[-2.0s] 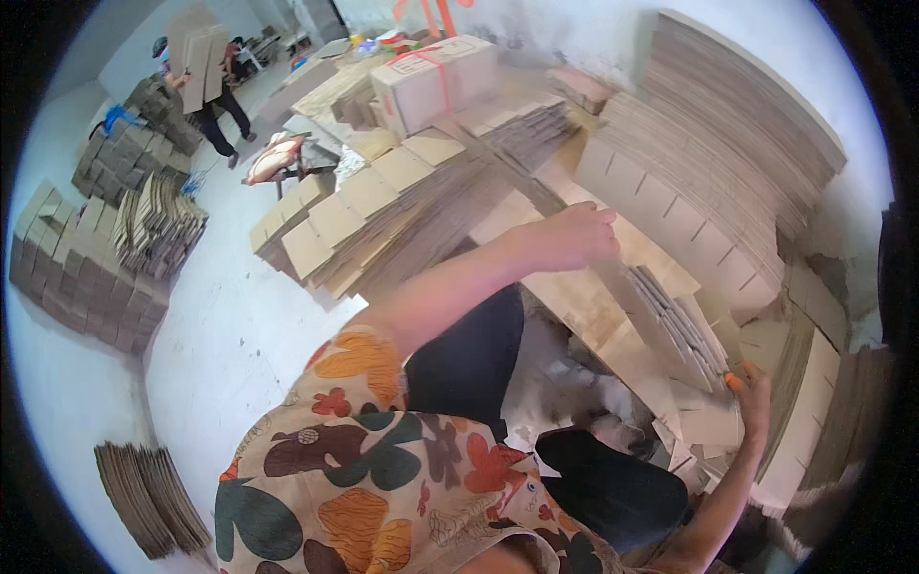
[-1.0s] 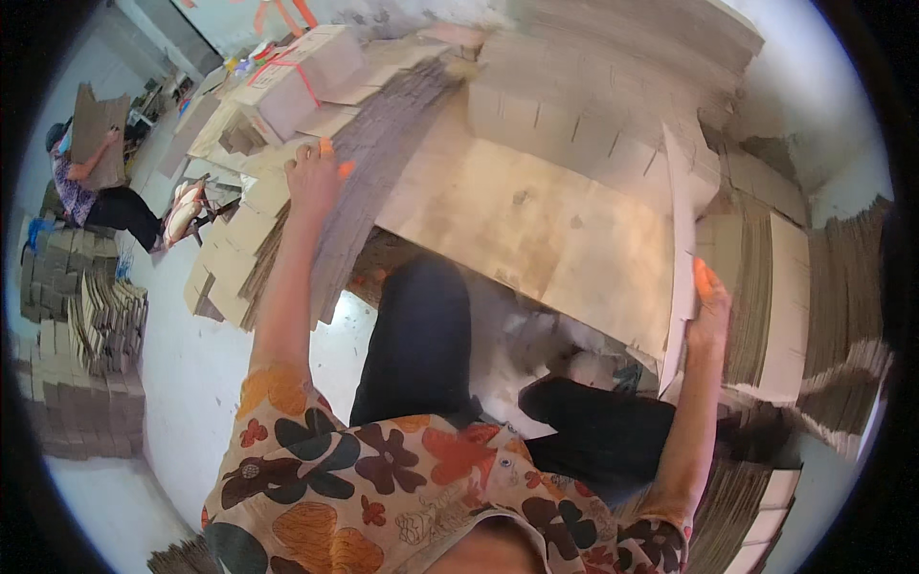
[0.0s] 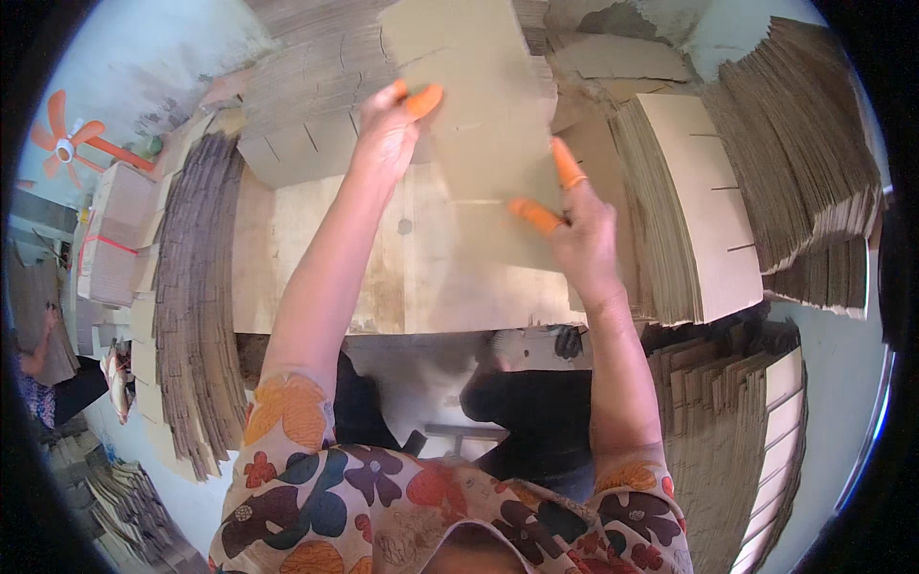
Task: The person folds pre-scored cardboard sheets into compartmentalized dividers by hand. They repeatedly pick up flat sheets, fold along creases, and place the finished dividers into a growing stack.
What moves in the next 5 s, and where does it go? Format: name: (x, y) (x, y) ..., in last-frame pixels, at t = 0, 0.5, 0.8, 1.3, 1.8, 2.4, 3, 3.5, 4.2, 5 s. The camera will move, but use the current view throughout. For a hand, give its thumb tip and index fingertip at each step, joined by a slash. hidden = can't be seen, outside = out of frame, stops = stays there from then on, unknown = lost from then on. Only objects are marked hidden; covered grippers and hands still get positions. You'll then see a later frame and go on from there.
short slotted cardboard strip: (474, 129) (584, 140) (564, 142) (531, 133) (557, 131) (548, 125) (561, 124) (558, 127) (550, 128) (546, 136)
long slotted cardboard strip: (366, 132) (389, 127) (399, 164) (395, 195) (452, 250) (467, 232) (471, 231) (470, 233) (469, 239) (465, 242)
long slotted cardboard strip: hidden hidden hidden (391, 130) (391, 130) (384, 134) (382, 137) (387, 134) (394, 155) (427, 166)
left hand: (434, 97)/(427, 80) (471, 103)/(471, 97) (481, 146)/(485, 144) (499, 177)/(508, 173) (537, 183)/(526, 162) (474, 113)/(476, 97) (476, 110)/(478, 100) (481, 108)/(488, 94) (472, 128)/(481, 120) (507, 151)/(504, 148)
right hand: (527, 200)/(565, 137) (590, 172)/(633, 126) (574, 171)/(613, 125) (553, 194)/(573, 140) (566, 204)/(581, 156) (557, 205)/(583, 150) (557, 206)/(598, 144) (557, 204)/(593, 149) (557, 206)/(590, 148) (560, 230)/(571, 165)

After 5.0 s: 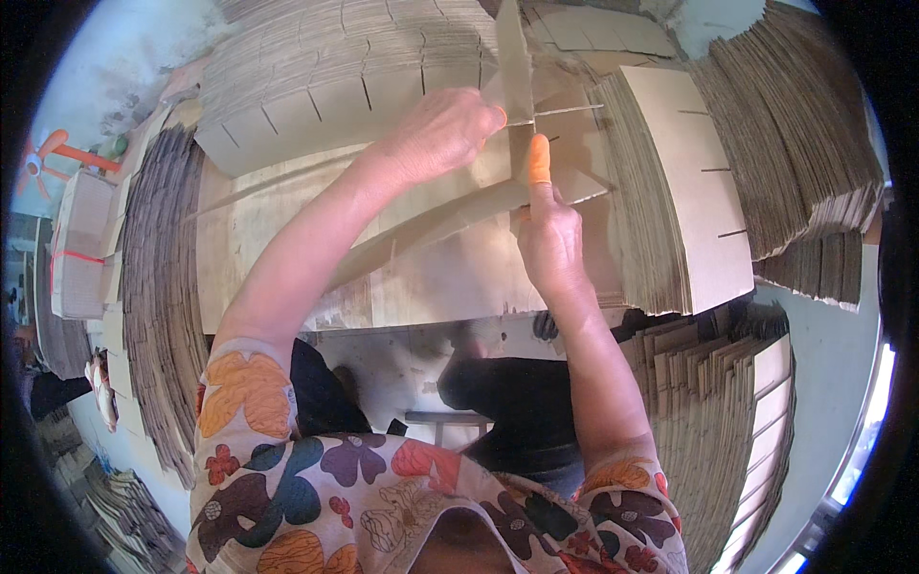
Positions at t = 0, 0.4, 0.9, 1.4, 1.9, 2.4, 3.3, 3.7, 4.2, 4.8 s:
short slotted cardboard strip: (518, 112) (521, 122) (506, 124) (501, 128) (499, 193) (500, 226) stops
long slotted cardboard strip: (431, 230) (430, 251) (427, 252) (424, 261) (412, 319) (388, 311) (372, 306) (376, 295) (363, 305) (359, 316)
long slotted cardboard strip: (388, 148) (430, 171) (424, 181) (415, 187) (389, 232) (363, 208) stops
long slotted cardboard strip: (345, 108) (341, 108) (356, 122) (350, 125) (344, 169) (348, 193) (319, 197) stops
short slotted cardboard strip: hidden hidden hidden hidden (695, 190) (695, 190) (702, 173) (696, 172) (667, 196) (547, 201)
short slotted cardboard strip: hidden hidden hidden hidden hidden hidden (713, 239) (703, 222) (615, 376) (417, 393)
left hand: (475, 129)/(471, 125) (445, 88)/(439, 53) (436, 80)/(445, 74) (432, 75)/(441, 71) (423, 129)/(419, 119) (366, 190)/(356, 145) (358, 303)/(356, 286) (359, 294)/(360, 279) (363, 299)/(359, 291) (382, 313)/(368, 283)
right hand: (535, 213)/(546, 143) (531, 240)/(551, 172) (525, 241)/(540, 171) (528, 248)/(536, 173) (538, 310)/(530, 231) (625, 259)/(681, 227) (726, 254)/(731, 250) (703, 245)/(715, 236) (731, 238)/(760, 245) (617, 311)/(613, 281)

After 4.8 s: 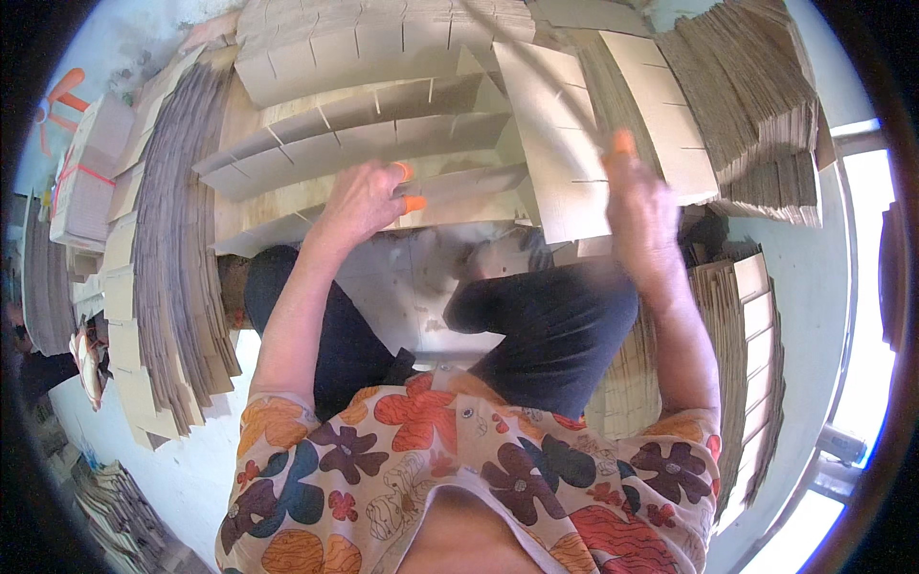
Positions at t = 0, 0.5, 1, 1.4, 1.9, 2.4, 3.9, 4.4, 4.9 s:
long slotted cardboard strip: (395, 205) (380, 213) (369, 208) (364, 200) (361, 194) (367, 191) (367, 170) stops
long slotted cardboard strip: (381, 141) (381, 141) (381, 141) (381, 141) (381, 141) (381, 141) (374, 149) (376, 159) (372, 148)
long slotted cardboard strip: (373, 105) (373, 105) (373, 105) (373, 105) (373, 105) (373, 105) (373, 105) (357, 109) (351, 96)
short slotted cardboard strip: (560, 93) (494, 113) (490, 105) (480, 106) (462, 117) (456, 122) (448, 117) (452, 120) (446, 115)
left hand: (416, 201)/(403, 178) (435, 192)/(434, 177) (436, 179)/(435, 171) (435, 179)/(434, 173) (436, 175)/(435, 170) (432, 172)/(433, 164) (402, 129)/(393, 124) (380, 89)/(388, 86) (394, 132)/(391, 127)
right hand: (617, 174)/(611, 146) (533, 153)/(543, 89) (522, 142)/(530, 82) (527, 145)/(527, 87) (497, 171)/(488, 111) (501, 182)/(492, 125) (495, 184)/(489, 137) (498, 192)/(487, 133) (499, 182)/(488, 128)

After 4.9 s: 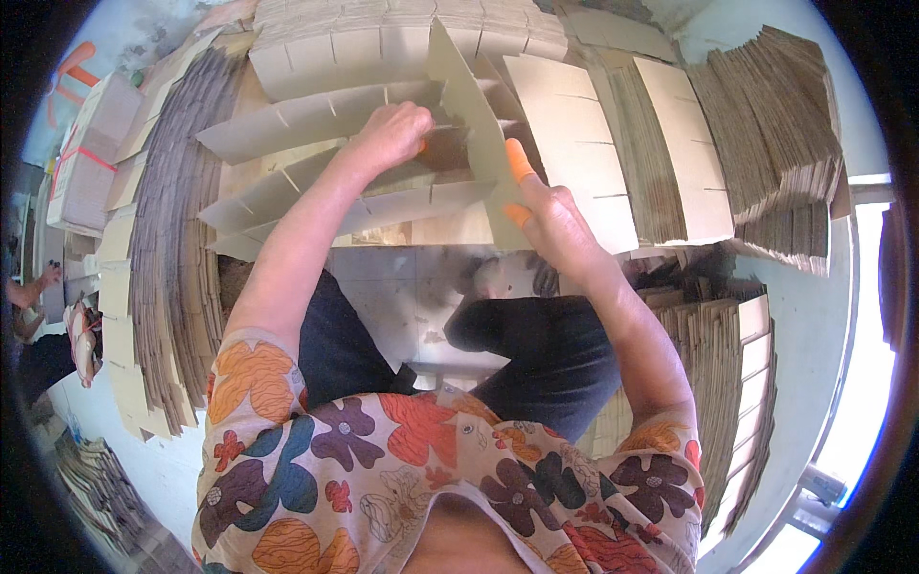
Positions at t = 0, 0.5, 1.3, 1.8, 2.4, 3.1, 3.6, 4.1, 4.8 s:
long slotted cardboard strip: (395, 205) (395, 205) (395, 205) (395, 205) (395, 205) (375, 217) (370, 215) (371, 210) (369, 203)
long slotted cardboard strip: (373, 108) (373, 108) (380, 105) (392, 107) (375, 104) stops
short slotted cardboard strip: (474, 132) (470, 134) (472, 153) (465, 147) stops
short slotted cardboard strip: (574, 146) (574, 146) (574, 146) (575, 151) (567, 138) (496, 110) (452, 129) (431, 125) (414, 136)
left hand: (415, 140)/(413, 135) (418, 138)/(415, 136) (398, 95)/(405, 84) (424, 104)/(447, 72) (380, 177)/(370, 140) (388, 195)/(391, 180) (389, 194)/(394, 186) (397, 193)/(399, 181) (396, 192)/(400, 182)
right hand: (522, 210)/(517, 151) (512, 208)/(505, 151) (510, 216)/(497, 162) (550, 228)/(589, 197) (598, 213)/(608, 209) (545, 136)/(574, 68) (489, 152)/(501, 100) (474, 151)/(475, 114) (449, 180)/(439, 133)

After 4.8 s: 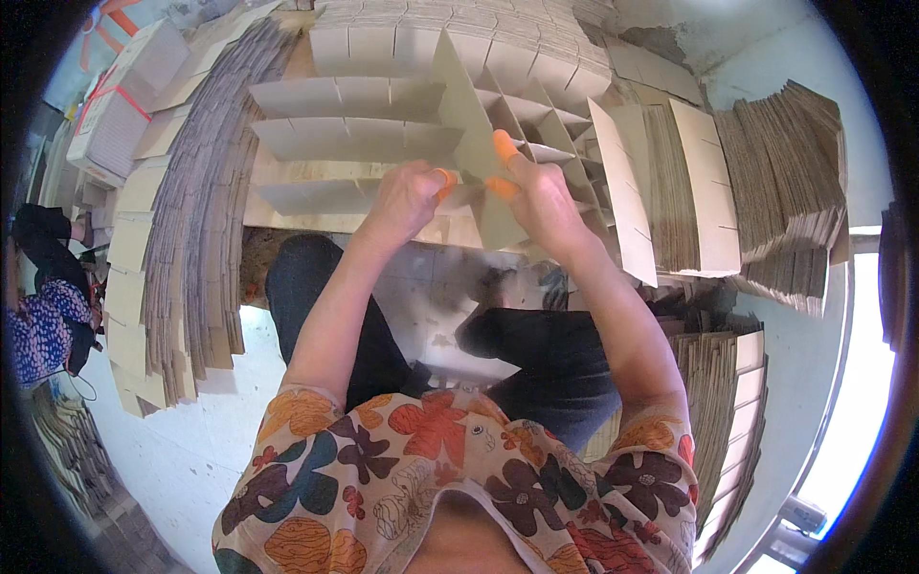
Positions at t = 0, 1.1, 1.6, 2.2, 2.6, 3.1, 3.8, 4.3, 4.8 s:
long slotted cardboard strip: (431, 195) (456, 207) (456, 207) (456, 207) (456, 207) (423, 204) (428, 196) (436, 211) (450, 204)
short slotted cardboard strip: (474, 141) (472, 133) (471, 138) (482, 158) stops
short slotted cardboard strip: (622, 189) (622, 189) (622, 189) (631, 185) (646, 150) (434, 128) (422, 127) (419, 167) (420, 164)
left hand: (444, 191)/(449, 182) (438, 156)/(443, 144) (406, 93)/(425, 88) (424, 98)/(450, 76) (386, 171)/(378, 138) (394, 194)/(395, 181) (396, 191)/(395, 180) (394, 190)/(394, 177) (387, 189)/(390, 164)
right hand: (501, 187)/(499, 142) (510, 193)/(505, 170) (505, 210)/(500, 183) (634, 206)/(651, 176) (680, 170)/(695, 132) (486, 144)/(488, 115) (455, 141)/(460, 127) (444, 167)/(456, 162) (687, 222)/(710, 225)

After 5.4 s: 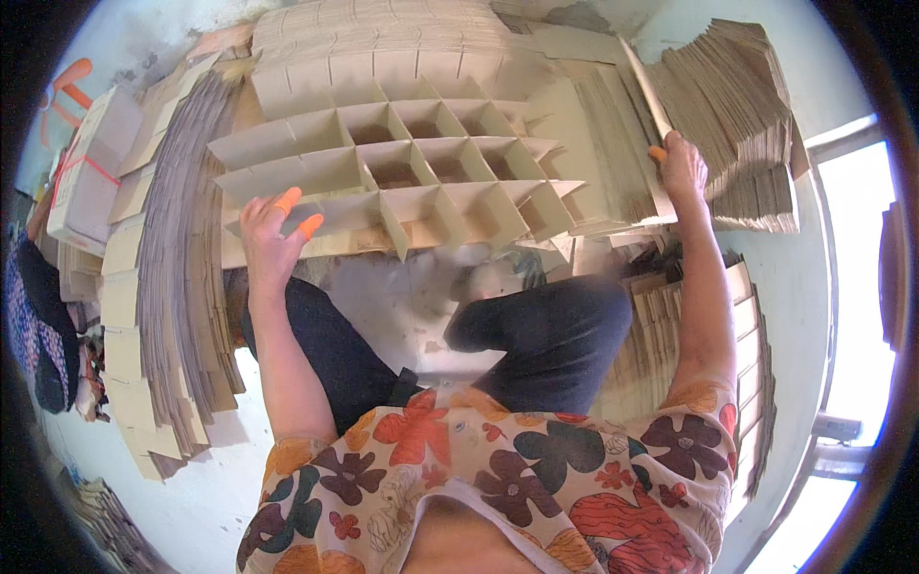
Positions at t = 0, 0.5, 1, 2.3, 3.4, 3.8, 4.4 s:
long slotted cardboard strip: (406, 205) (386, 209) (383, 214) (411, 209) (367, 221) stops
short slotted cardboard strip: (649, 100) (393, 106) (314, 155) (313, 182) hidden hidden hidden
short slotted cardboard strip: hidden (622, 131) (622, 131) (652, 137) (177, 198) (166, 210) (182, 219)
left hand: (314, 221)/(296, 195) (302, 215)/(300, 204) (302, 213)/(302, 205) (298, 207)/(297, 195) (261, 216)/(261, 206) (264, 216)/(264, 204) (267, 223)/(257, 204)
right hand: (660, 150)/(672, 147) (432, 110)/(445, 52) (339, 153)/(338, 133) (571, 141)/(613, 97) (278, 179)/(281, 161) (269, 188)/(269, 179) (274, 201)/(271, 190)

